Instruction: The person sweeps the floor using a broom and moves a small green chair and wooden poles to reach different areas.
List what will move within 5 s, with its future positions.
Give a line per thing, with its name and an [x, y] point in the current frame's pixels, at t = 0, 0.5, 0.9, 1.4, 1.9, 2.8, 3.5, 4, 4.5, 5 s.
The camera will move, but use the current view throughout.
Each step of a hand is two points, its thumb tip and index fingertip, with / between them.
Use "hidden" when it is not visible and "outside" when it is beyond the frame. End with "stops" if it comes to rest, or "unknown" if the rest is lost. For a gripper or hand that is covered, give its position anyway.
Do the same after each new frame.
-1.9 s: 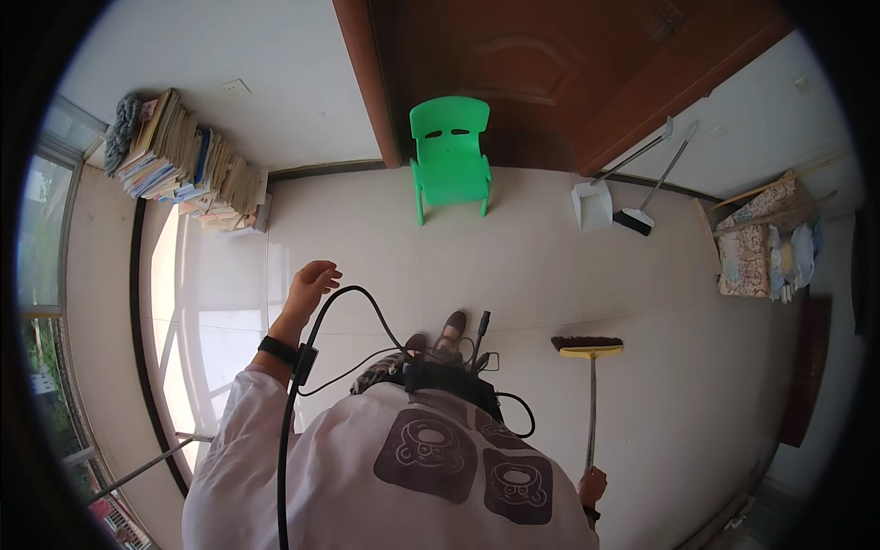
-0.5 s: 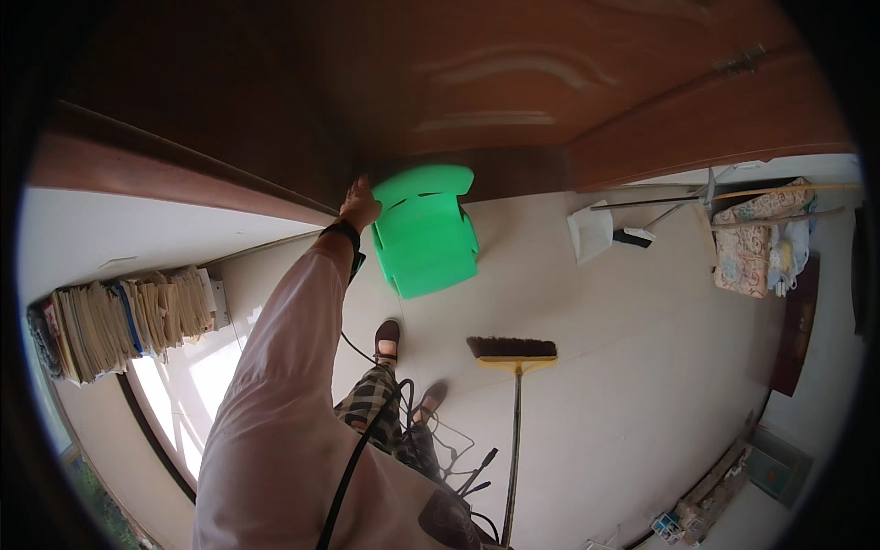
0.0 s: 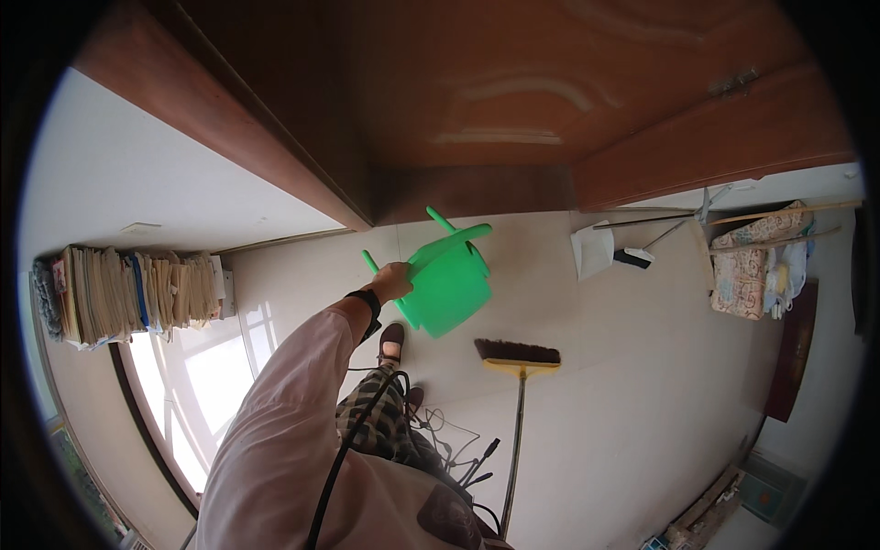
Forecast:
small green plastic chair: [443, 278] [336, 334] [285, 324] [281, 305] stops
yellow broom with brown bristles: [521, 362] [501, 347] [467, 345] [419, 325] [367, 281] [541, 405] [550, 313] [436, 226] [520, 201] [571, 227]
left hand: [407, 282]/[408, 272] [312, 327]/[314, 318] [237, 310]/[240, 301] [230, 280]/[228, 271] [229, 326]/[233, 317] [308, 363]/[317, 349] [376, 324]/[387, 315] [341, 242]/[349, 235] [345, 224]/[349, 225] [417, 213]/[420, 216]
right hand: [500, 531]/[510, 526] [507, 518]/[517, 511] [495, 517]/[504, 511] [479, 536]/[484, 532] [466, 473]/[474, 463] [527, 523]/[527, 524] [548, 476]/[552, 470] [534, 345]/[537, 343] [575, 329]/[574, 331] [548, 362]/[544, 366]

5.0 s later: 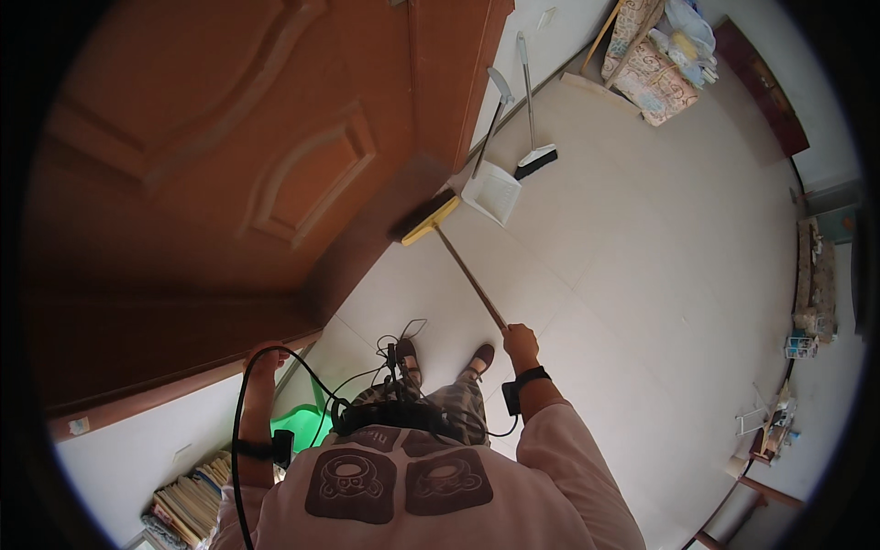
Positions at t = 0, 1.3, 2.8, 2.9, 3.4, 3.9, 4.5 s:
yellow broom with brown bristles: [429, 220] [473, 294] [564, 269] [564, 272] [563, 269] [558, 255] [574, 257]
white long-handled dustpan: [492, 192] [492, 192] [492, 192] [481, 189] [468, 196] [456, 232] [469, 377]
left hand: [276, 351]/[282, 348] [323, 330]/[328, 324] [467, 107]/[479, 99] [463, 114]/[469, 111] [459, 126]/[456, 123] [385, 213]/[381, 207] [450, 522]/[449, 512]
right hand: [507, 332]/[510, 335] [572, 403]/[575, 405] [603, 455]/[612, 453] [599, 456]/[608, 455] [580, 439]/[586, 439] [594, 412]/[597, 411] [668, 347]/[665, 336]

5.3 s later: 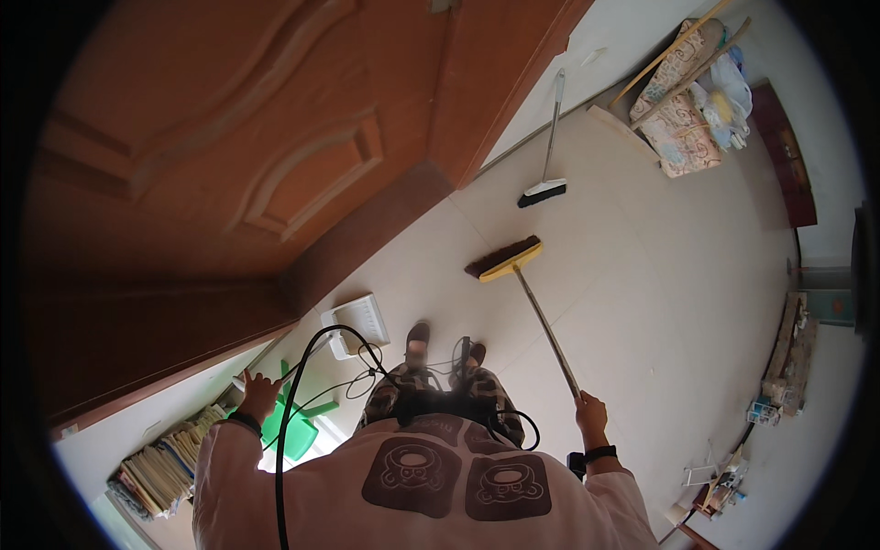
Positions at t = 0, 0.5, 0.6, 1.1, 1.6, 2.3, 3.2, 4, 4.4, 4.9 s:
yellow broom with brown bristles: [509, 260] [414, 201] [420, 207] [564, 284] [470, 222] [589, 278] [571, 259] [564, 241] [556, 235] [563, 223]
white long-handled dustpan: [355, 326] [348, 306] stops
white broom with black bristles: [543, 191] [543, 191] [543, 191] [543, 191] [543, 191] [543, 191] [531, 159] [487, 190] [491, 183] [476, 185]
left hand: [274, 397]/[277, 387] [270, 333]/[264, 303] [265, 308]/[258, 286] [314, 290]/[311, 278] [322, 277]/[322, 265] [392, 186]/[389, 179] [493, 92]/[485, 93] [432, 176]/[431, 169] [382, 161]/[377, 157] [323, 178]/[312, 185]
right hand: [578, 402]/[582, 396] [504, 301]/[505, 303] [503, 300]/[504, 301] [604, 403]/[606, 403] [556, 342]/[557, 337] [590, 412]/[594, 411] [559, 415]/[561, 417] [599, 384]/[601, 383] [627, 373]/[628, 371] [675, 327]/[675, 324]

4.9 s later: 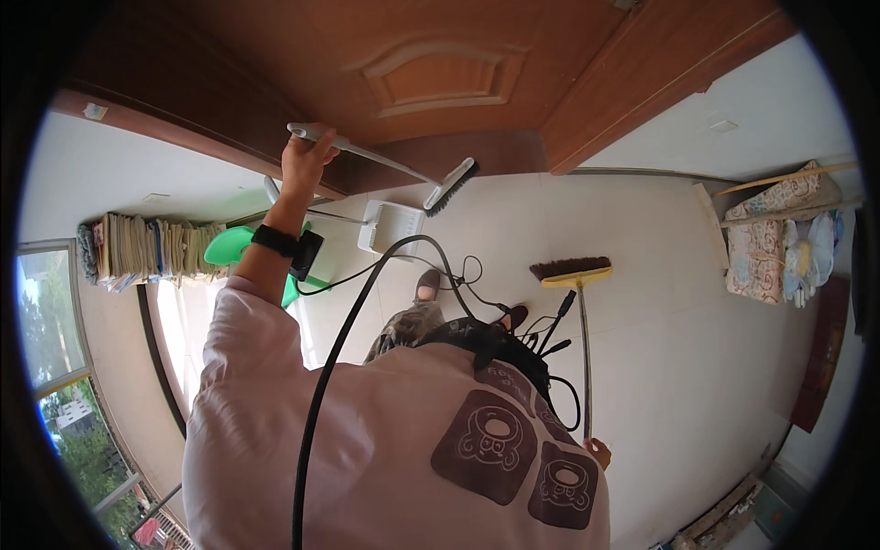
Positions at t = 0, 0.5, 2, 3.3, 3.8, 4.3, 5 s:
yellow broom with brown bristles: [573, 274] [588, 238] [597, 234] [621, 177] [638, 167] [667, 196] [671, 262]
white broom with black bristles: [451, 186] [460, 217] [387, 206] [469, 202] [469, 202] [469, 202] hidden
left hand: [331, 131]/[328, 131] [343, 185]/[339, 189] [294, 185]/[278, 185] [491, 187]/[495, 180] [529, 165]/[531, 160] [518, 165]/[518, 162] [555, 148]/[554, 147]
right hand: [589, 441]/[595, 439] [649, 396]/[652, 395] [637, 419]/[646, 415] [661, 294]/[660, 291] [654, 288]/[654, 289] [658, 329]/[657, 329] [650, 385]/[649, 387]

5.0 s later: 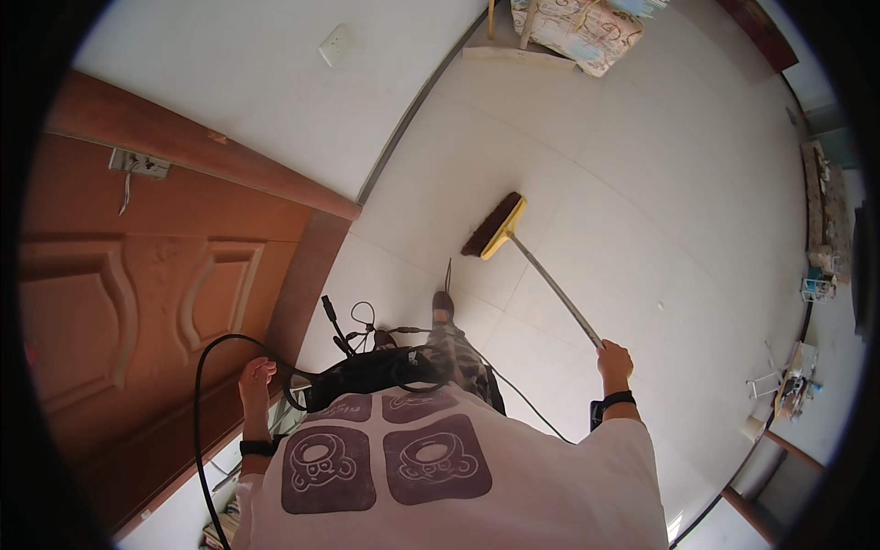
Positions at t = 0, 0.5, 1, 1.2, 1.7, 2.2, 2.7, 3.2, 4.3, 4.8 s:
yellow broom with brown bristles: [500, 227] [510, 193] [389, 162] [417, 162] [493, 152] [424, 142] [572, 177] [518, 171] [444, 86] [544, 113]
left hand: [265, 362]/[267, 356] [277, 323]/[281, 315] [276, 285]/[280, 278] [279, 262]/[283, 256] [308, 217]/[313, 212] [290, 240]/[295, 234] [327, 208]/[332, 205] [327, 181]/[332, 176] [365, 141]/[370, 137] [390, 105]/[396, 102]
right hand: [601, 349]/[602, 347] [615, 340]/[616, 335] [489, 245]/[493, 240] [535, 255]/[537, 253] [605, 292]/[606, 292] [533, 229]/[535, 228] [643, 321]/[646, 325] [599, 302]/[601, 303] [542, 157]/[546, 160] [630, 212]/[632, 221]

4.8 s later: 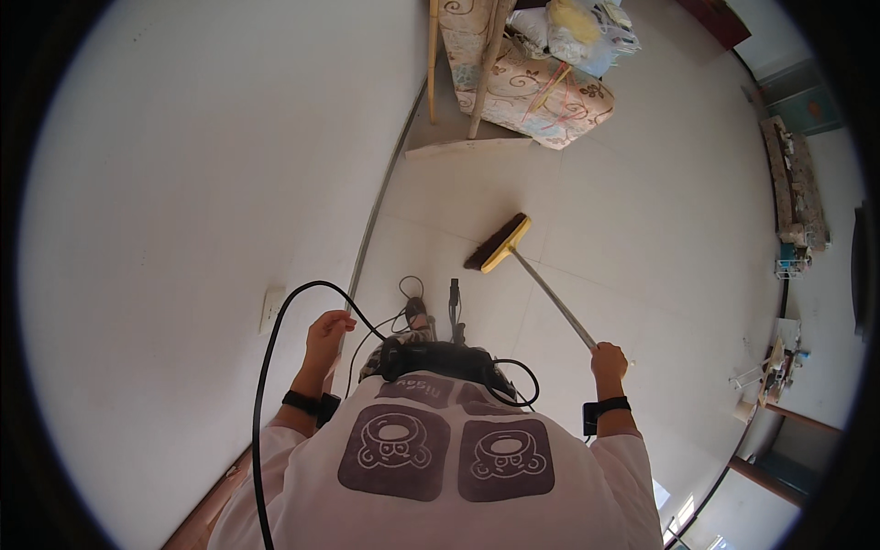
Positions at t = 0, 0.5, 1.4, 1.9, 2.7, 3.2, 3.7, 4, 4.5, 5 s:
yellow broom with brown bristles: [502, 243] [447, 188] [581, 214] [543, 196] [557, 192] [557, 199] [545, 169] [494, 142] [450, 125] [443, 106]
T-shaped wooden pole: [487, 71] [487, 71] [487, 71] [487, 71] [475, 51] [475, 49] [403, 64] [378, 84] [362, 85] [335, 110]
left hand: [343, 322]/[350, 315] [339, 301]/[344, 295] [356, 233]/[361, 228] [395, 82]/[401, 79] [492, 9]/[477, 1] [515, 31]/[507, 33] [456, 8]/[450, 5] [414, 2]/outside outside outside
right hand: [598, 352]/[598, 357] [560, 307]/[561, 302] [647, 338]/[648, 341] [639, 342]/[642, 339] [607, 320]/[614, 327] [616, 334]/[621, 342] [638, 301]/[642, 305] [611, 249]/[615, 255] [549, 204]/[555, 209] [536, 165]/[542, 167]

